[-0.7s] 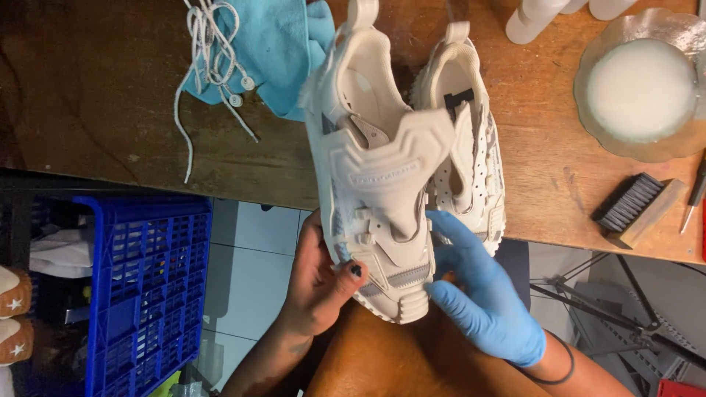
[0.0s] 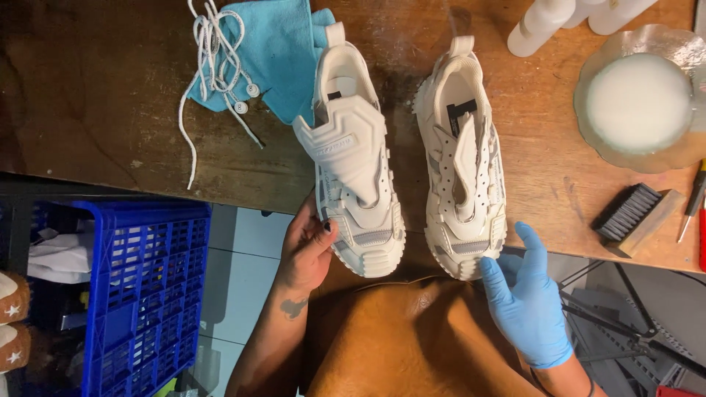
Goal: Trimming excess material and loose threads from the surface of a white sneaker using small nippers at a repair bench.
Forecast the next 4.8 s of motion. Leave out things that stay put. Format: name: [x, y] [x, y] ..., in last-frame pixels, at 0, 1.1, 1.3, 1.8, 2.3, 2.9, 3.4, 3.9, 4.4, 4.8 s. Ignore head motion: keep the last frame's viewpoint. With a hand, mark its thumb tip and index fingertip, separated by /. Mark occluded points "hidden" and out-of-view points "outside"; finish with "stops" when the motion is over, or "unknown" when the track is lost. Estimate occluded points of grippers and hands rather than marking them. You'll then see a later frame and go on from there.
white unlaced sneaker: [353, 163] [328, 155] [327, 154] [340, 147] stops
white unlaced sneaker: [461, 165] [473, 183] [466, 183] [442, 184] [435, 201] [441, 201] [461, 199] stops
left hand: [333, 224]/[333, 181] [309, 225]/[286, 189] [310, 224]/[286, 189] [339, 246]/[316, 215] [383, 244]/[361, 195] [396, 233]/[378, 188] [415, 243]/[404, 199] [437, 262]/[414, 210] [460, 272]/[427, 209] [465, 272]/[431, 207]
right hand: [483, 262]/[524, 228] [490, 272]/[487, 223] [485, 273]/[490, 230] [470, 291]/[493, 239] [472, 304]/[489, 247] [484, 299]/[490, 245] [506, 283]/[491, 232] [520, 280]/[491, 230] [522, 272]/[474, 232] [516, 272]/[471, 243]

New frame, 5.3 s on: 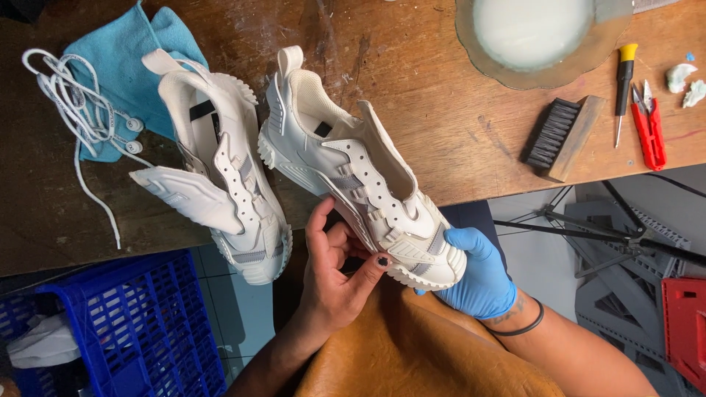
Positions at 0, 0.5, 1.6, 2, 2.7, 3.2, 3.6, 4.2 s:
white unlaced sneaker: [361, 180] [346, 193] [322, 205] [318, 203] [313, 201] [316, 207] [327, 199] [313, 195]
left hand: [383, 259]/[334, 200] [349, 273]/[316, 206] [336, 278]/[320, 213] [342, 288]/[336, 246] [338, 285]/[349, 260] [336, 279]/[357, 257] [332, 268]/[313, 198] [325, 258]/[299, 198]
right hand: [446, 235]/[405, 216] [427, 262]/[381, 217] [408, 293]/[396, 230] [403, 302]/[397, 229] [391, 315]/[382, 237] [392, 318]/[386, 240] [398, 276]/[382, 211] [405, 198]/[394, 179]

